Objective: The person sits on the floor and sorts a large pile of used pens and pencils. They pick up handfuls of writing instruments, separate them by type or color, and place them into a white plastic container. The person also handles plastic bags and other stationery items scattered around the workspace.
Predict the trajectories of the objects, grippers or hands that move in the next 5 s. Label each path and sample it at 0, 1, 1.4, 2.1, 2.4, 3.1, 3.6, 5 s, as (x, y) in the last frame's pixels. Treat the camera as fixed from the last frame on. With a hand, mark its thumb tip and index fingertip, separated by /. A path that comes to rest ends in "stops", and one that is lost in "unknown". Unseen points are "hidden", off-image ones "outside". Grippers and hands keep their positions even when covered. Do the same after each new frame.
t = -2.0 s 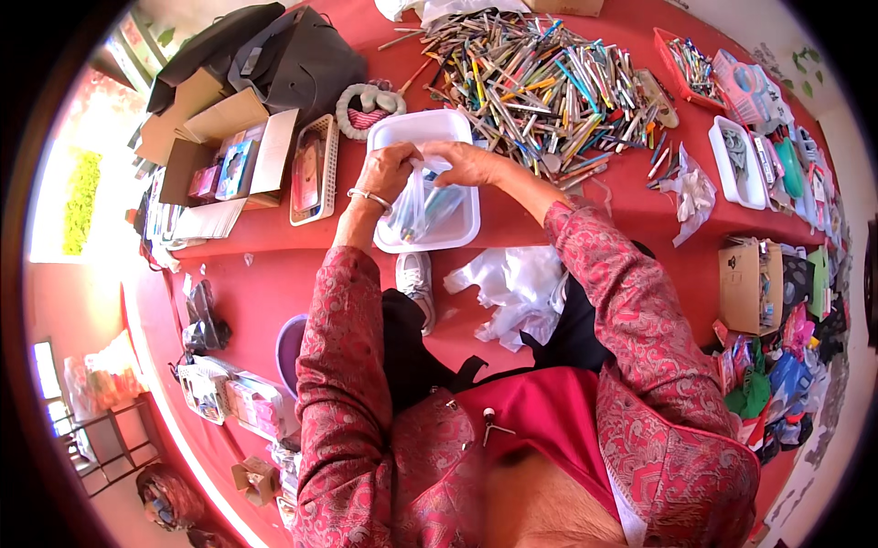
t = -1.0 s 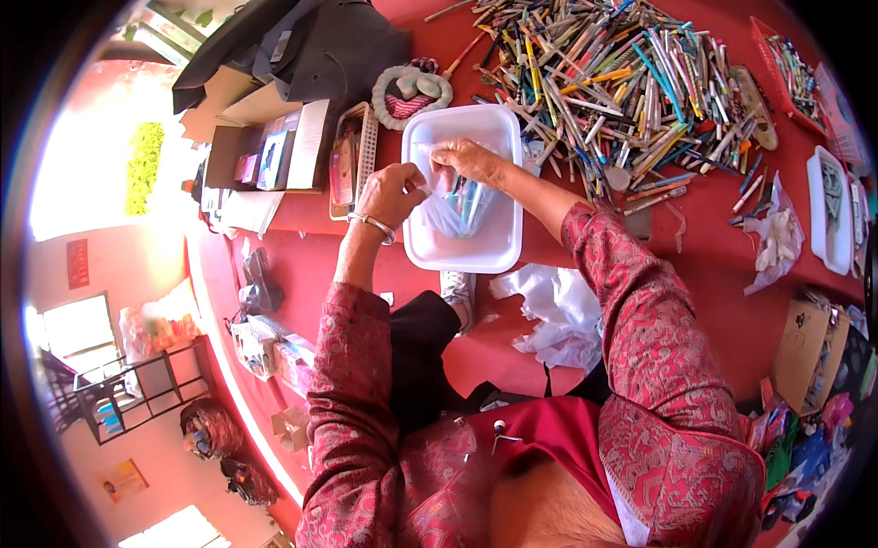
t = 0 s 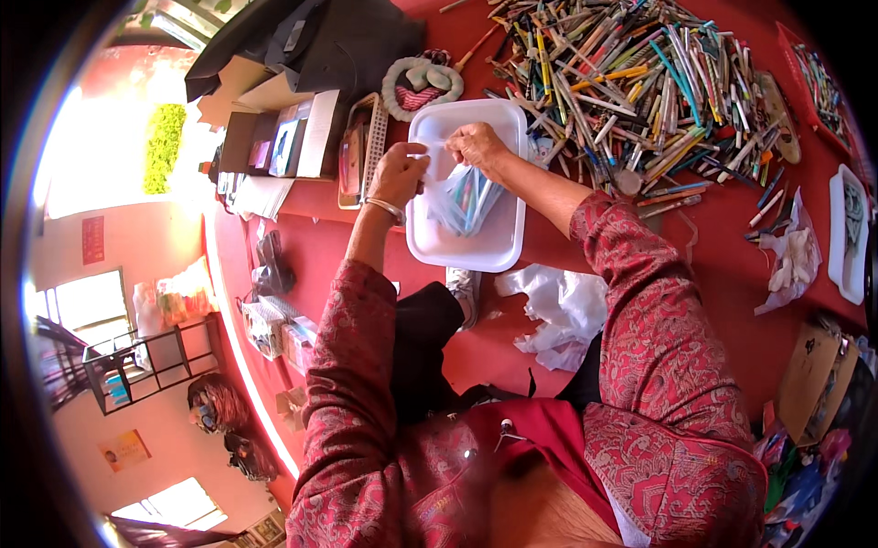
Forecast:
left hand: (428, 158)/(422, 152) (437, 183)/(436, 185) (444, 179)/(446, 186) (441, 183)/(441, 194) (441, 177)/(445, 186) (430, 205)/(435, 204) (450, 182)/(451, 180) (427, 161)/(418, 151)
right hand: (442, 149)/(441, 155) (432, 172)/(440, 180) (431, 171)/(440, 172) (450, 173)/(436, 170) (447, 176)/(435, 170) (481, 170)/(480, 165) (443, 172)/(444, 170) (449, 187)/(452, 184)

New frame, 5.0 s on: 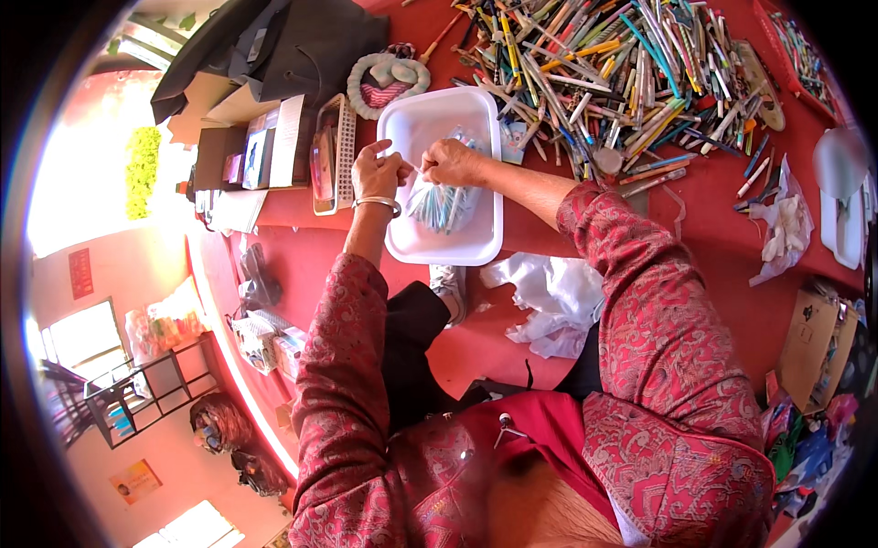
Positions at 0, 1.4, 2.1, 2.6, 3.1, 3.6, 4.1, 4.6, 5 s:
left hand: (399, 154)/(389, 144) (427, 175)/(428, 181) (434, 183)/(430, 193) (437, 182)/(431, 193) (432, 178)/(421, 179) (429, 182)/(425, 179) (434, 183)/(432, 179) (437, 180)/(436, 178) (426, 184)/(424, 181)
right hand: (424, 178)/(427, 175) (435, 178)/(431, 165) (433, 181)/(427, 175) (434, 177)/(431, 173) (437, 172)/(432, 169) (436, 180)/(426, 167) (443, 173)/(444, 163) (442, 179)/(445, 178) (451, 176)/(453, 172)

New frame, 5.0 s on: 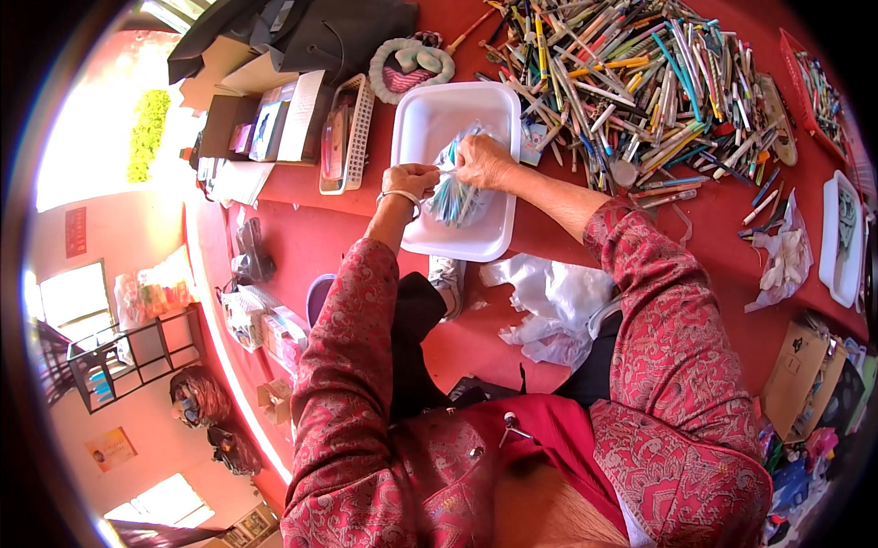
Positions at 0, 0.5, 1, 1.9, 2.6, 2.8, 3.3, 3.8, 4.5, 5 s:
clear plastic bag of pens: (460, 188) (455, 188) (469, 176) (395, 181) (473, 357) (446, 342) (246, 382) (375, 440) (421, 501) (422, 483)
left hand: (438, 174)/(436, 172) (419, 185)/(415, 173) (461, 180)/(447, 174) (320, 154)/(338, 135) (424, 370)/(454, 346) (372, 338)/(386, 325) (230, 379)/(231, 376) (360, 446)/(362, 444) (411, 511)/(419, 511) (411, 495)/(419, 493)
right hand: (465, 170)/(467, 166) (464, 168)/(469, 163) (467, 117)/(475, 121) (433, 81)/(350, 144) (514, 290)/(465, 281) (519, 285)/(469, 287) (532, 186)/(511, 205) (525, 200)/(519, 207) (566, 191)/(563, 198) (604, 176)/(599, 182)

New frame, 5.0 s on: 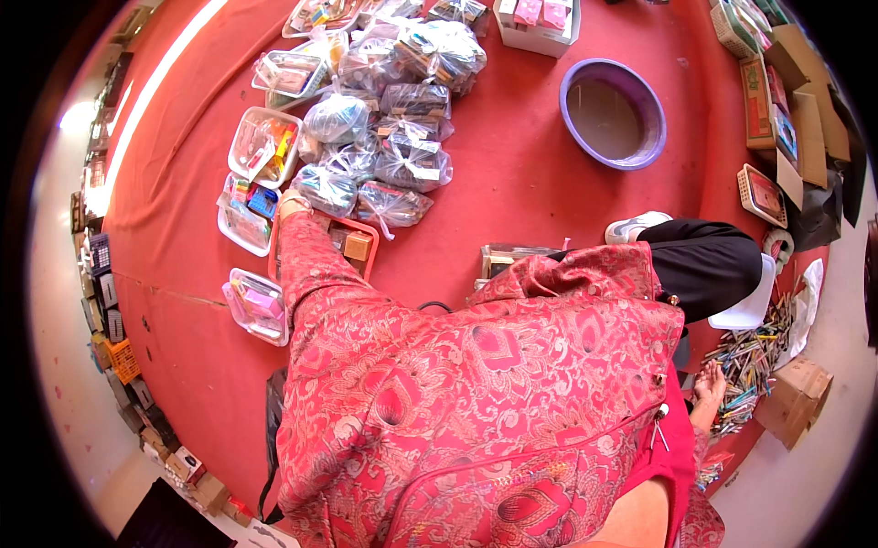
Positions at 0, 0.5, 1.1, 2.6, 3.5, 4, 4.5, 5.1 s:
empty translucent white plastic bag: (641, 336) (641, 336) (641, 336) (638, 336) (759, 443) (764, 409) (759, 421) (749, 409)
left hand: (301, 182)/(305, 190) (463, 37)/(470, 42) (779, 351)/(772, 344) (721, 364)/(724, 357) (757, 396)/(747, 375) (775, 386)/(780, 387) (745, 388)/(747, 411) (750, 375)/(752, 385)
right hand: (719, 365)/(714, 360) (706, 380)/(700, 379) (719, 420)/(727, 390) (621, 339)/(623, 337) (749, 449)/(756, 432) (729, 458)/(729, 459) (758, 428)/(755, 408) (749, 420)/(742, 416)

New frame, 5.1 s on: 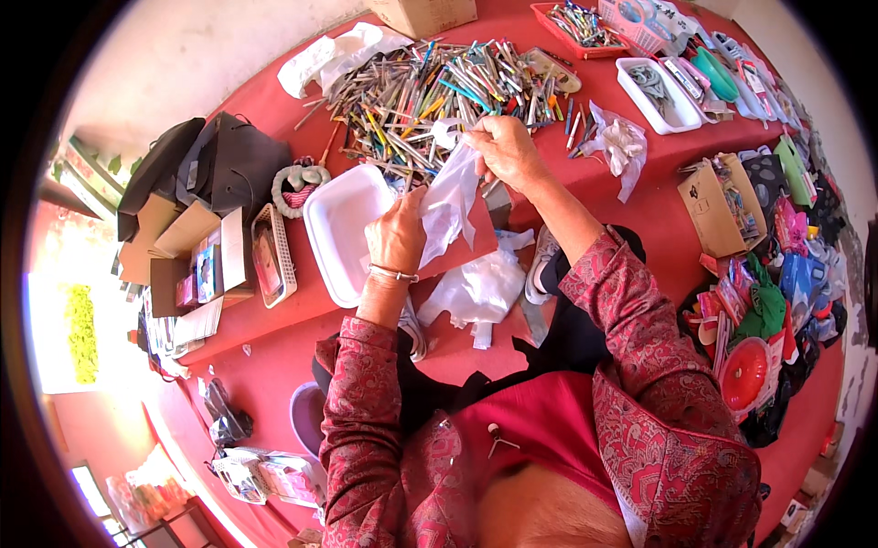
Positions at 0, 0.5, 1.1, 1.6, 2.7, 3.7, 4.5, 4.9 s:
empty translucent white plastic bag: (449, 196) (425, 205) (401, 192) (463, 168) (408, 168) (420, 191) (436, 206) (392, 210)
left hand: (414, 209)/(422, 190) (385, 202)/(382, 197) (380, 195)/(382, 169) (426, 222)/(440, 202) (325, 196)/(327, 200) (344, 204)/(339, 170) (370, 201)/(360, 202) (319, 218)/(312, 206)
right hand: (466, 136)/(471, 148) (519, 96)/(515, 119) (466, 163)/(473, 191) (464, 144)/(465, 153) (488, 119)/(509, 130) (492, 153)/(490, 146) (475, 149)/(486, 150) (459, 168)/(464, 169)

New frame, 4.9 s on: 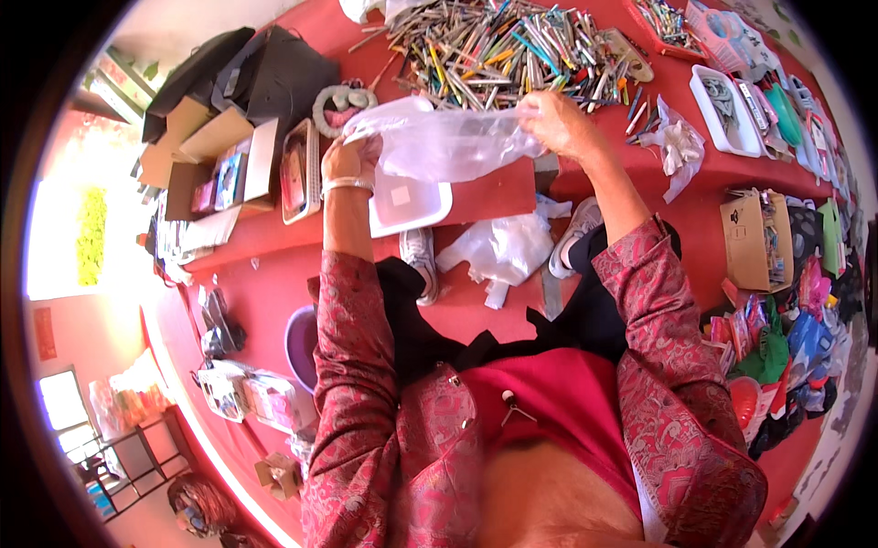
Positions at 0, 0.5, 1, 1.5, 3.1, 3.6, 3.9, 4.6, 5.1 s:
empty translucent white plastic bag: (446, 142) (457, 131) (441, 158) (485, 131) (504, 115) (488, 100) (486, 105) (433, 150) (417, 171)
left hand: (364, 137)/(359, 123) (394, 112)/(372, 120) (417, 106)/(422, 138) (425, 163)/(403, 162) (438, 140)/(412, 155) (406, 148)/(389, 102) (435, 140)/(424, 110) (368, 141)/(363, 155) (389, 199)/(385, 206)
right hand: (526, 118)/(530, 121) (532, 111)/(529, 111) (451, 149)/(448, 149) (519, 100)/(518, 95) (511, 73)/(500, 70) (536, 59)/(516, 49) (496, 67)/(497, 55) (456, 161)/(449, 147) (419, 145)/(401, 147)

